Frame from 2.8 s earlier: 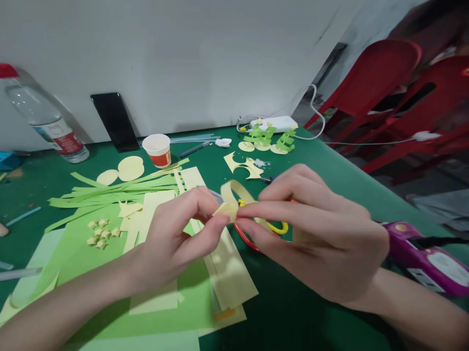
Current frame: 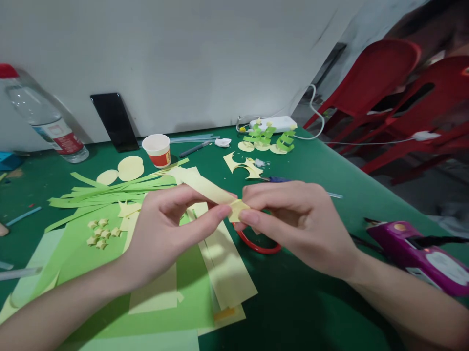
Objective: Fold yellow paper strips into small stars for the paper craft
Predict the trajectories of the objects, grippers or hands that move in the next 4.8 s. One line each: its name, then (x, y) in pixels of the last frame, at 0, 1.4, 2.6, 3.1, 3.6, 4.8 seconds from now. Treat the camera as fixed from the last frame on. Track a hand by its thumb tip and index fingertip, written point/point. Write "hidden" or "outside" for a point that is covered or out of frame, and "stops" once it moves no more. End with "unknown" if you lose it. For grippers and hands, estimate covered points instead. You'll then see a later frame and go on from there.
yellow paper strip: (230, 203) (239, 198) (235, 192) (232, 193) (256, 187) (212, 197)
left hand: (227, 211)/(242, 203) (231, 206)/(234, 201) (231, 208)/(228, 214) (230, 209)/(228, 207) (230, 210)/(238, 209) (223, 208)/(238, 208)
right hand: (237, 212)/(245, 236) (238, 205)/(241, 229) (231, 207)/(235, 223) (231, 208)/(245, 229) (233, 208)/(242, 224) (228, 212)/(246, 234)

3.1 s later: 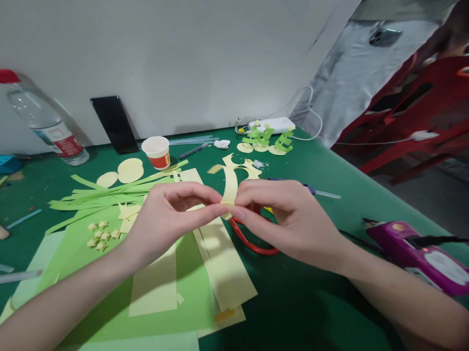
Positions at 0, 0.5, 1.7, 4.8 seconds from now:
yellow paper strip: (230, 195) (253, 189) (211, 199) (231, 341)
left hand: (228, 211)/(226, 208) (228, 211)/(236, 211) (221, 210)/(235, 209) outside
right hand: (229, 209)/(242, 230) (231, 210)/(240, 225) (227, 213)/(244, 235) (231, 336)/outside

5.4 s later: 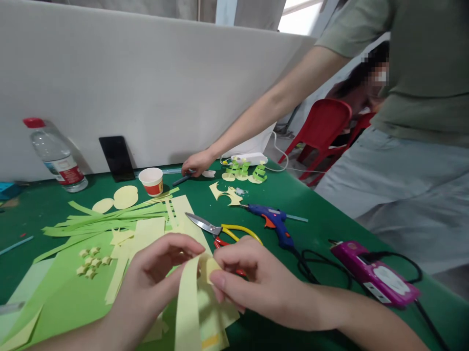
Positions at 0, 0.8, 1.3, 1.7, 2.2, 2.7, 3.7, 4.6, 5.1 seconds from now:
yellow paper strip: (196, 268) (199, 257) (199, 252) (196, 265) (219, 273) (215, 235) (207, 237) (211, 239) (203, 232)
left hand: (200, 262)/(204, 260) (198, 265)/(196, 274) (199, 254)/(195, 265) (193, 259)/(201, 259) (193, 264)/(211, 266) (191, 250)/(190, 239) (188, 253)/(189, 283) (202, 262)/(201, 285) (195, 248)/(193, 279)
right hand: (209, 280)/(229, 308) (204, 273)/(237, 290) (203, 266)/(232, 286) (199, 267)/(212, 293) (203, 268)/(219, 279) (201, 245)/(206, 270) (201, 254)/(202, 273) (205, 256)/(204, 271) (201, 245)/(202, 258)

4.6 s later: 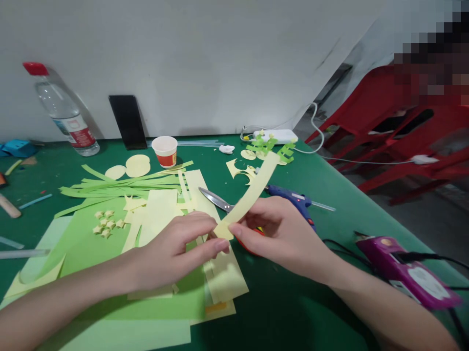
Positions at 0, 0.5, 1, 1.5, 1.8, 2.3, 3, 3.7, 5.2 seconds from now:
yellow paper strip: (234, 214) (225, 206) (209, 243) (214, 208) (212, 214) (209, 212) (188, 195) (216, 206) (218, 214)
left hand: (223, 237)/(219, 259) (215, 222)/(211, 254) (217, 227)/(203, 253) (190, 213)/(215, 219) (218, 227)/(218, 235) (212, 214)/(217, 218) (204, 205)/(208, 207) (211, 212)/(218, 218) (217, 230)/(208, 244)
right hand: (226, 231)/(225, 247) (223, 220)/(223, 233) (230, 227)/(217, 226) (226, 225)/(227, 234) (224, 238)/(229, 239) (225, 222)/(223, 216) (231, 207)/(220, 204) (230, 216)/(225, 221) (271, 149)/(270, 159)

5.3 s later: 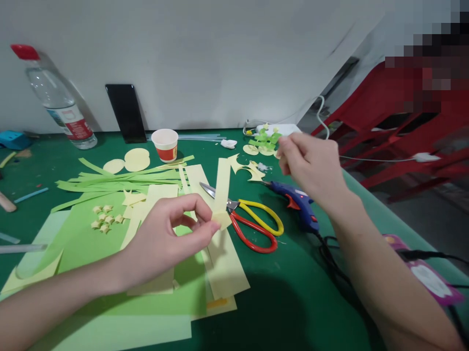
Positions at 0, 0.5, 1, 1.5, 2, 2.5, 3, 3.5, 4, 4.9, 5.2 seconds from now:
yellow paper strip: (221, 209) (226, 210) (228, 211) (226, 204) (222, 233) (223, 207) (220, 214) (220, 215) (218, 211) (236, 234) (229, 211)
left hand: (218, 224)/(208, 239) (225, 229)/(217, 241) (220, 225)/(224, 250) (215, 218)/(216, 252) (222, 222)/(214, 260) (213, 212)/(226, 224) (219, 220)/(223, 230) (220, 218)/(220, 229) (220, 215)/(221, 224) (217, 232)/(235, 241) (217, 220)/(225, 221)
right hand: (276, 143)/(282, 161) (228, 220)/(234, 225) (220, 231)/(232, 225) (224, 220)/(229, 228) (231, 221)/(220, 223) (229, 221)/(233, 230) (228, 225)/(232, 230) (219, 225)/(229, 245) (223, 219)/(235, 246) (229, 226)/(243, 252) (228, 229)/(229, 237)

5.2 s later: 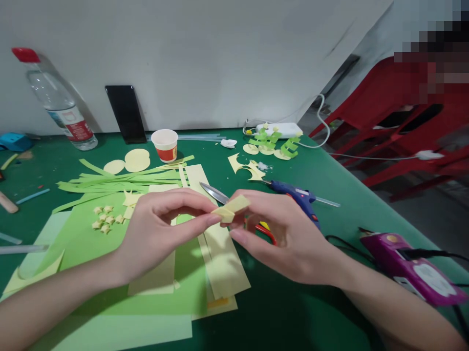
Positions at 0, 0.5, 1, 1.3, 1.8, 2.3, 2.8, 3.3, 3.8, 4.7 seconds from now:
yellow paper strip: (229, 211) (230, 212) (229, 209) (232, 212) (226, 220) (231, 220) (228, 212) (223, 213) (220, 220) (223, 229)
left hand: (216, 219)/(224, 221) (219, 223)/(226, 226) (221, 219)/(226, 219) (221, 216)/(222, 231) (220, 228)/(217, 254) (222, 218)/(217, 249) (219, 219)/(215, 241) (213, 218)/(212, 245) (216, 214)/(205, 248) (214, 230)/(211, 244)
right hand: (228, 229)/(228, 236) (227, 219)/(241, 241) (228, 216)/(240, 237) (231, 215)/(240, 242) (221, 229)/(223, 249) (228, 226)/(226, 249) (226, 219)/(231, 230) (225, 220)/(225, 231) (240, 220)/(214, 218) (225, 232)/(222, 236)

